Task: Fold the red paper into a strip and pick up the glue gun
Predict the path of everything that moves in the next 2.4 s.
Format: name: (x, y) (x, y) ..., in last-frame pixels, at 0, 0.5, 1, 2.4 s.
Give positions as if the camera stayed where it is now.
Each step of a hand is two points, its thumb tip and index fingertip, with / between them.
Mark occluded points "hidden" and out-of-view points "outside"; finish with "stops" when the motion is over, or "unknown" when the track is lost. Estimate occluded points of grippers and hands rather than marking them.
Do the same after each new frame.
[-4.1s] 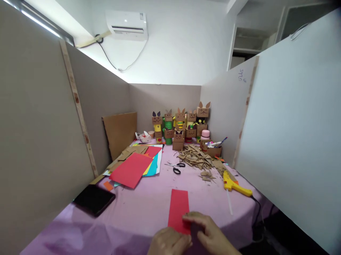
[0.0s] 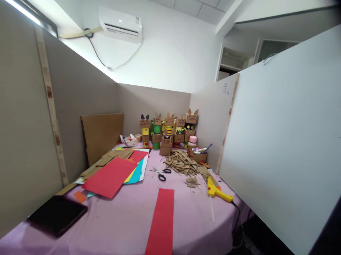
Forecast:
right hand: (182, 225)/(179, 220) (221, 194)/(217, 180) (220, 195)/(217, 189) (217, 186)/(210, 190)

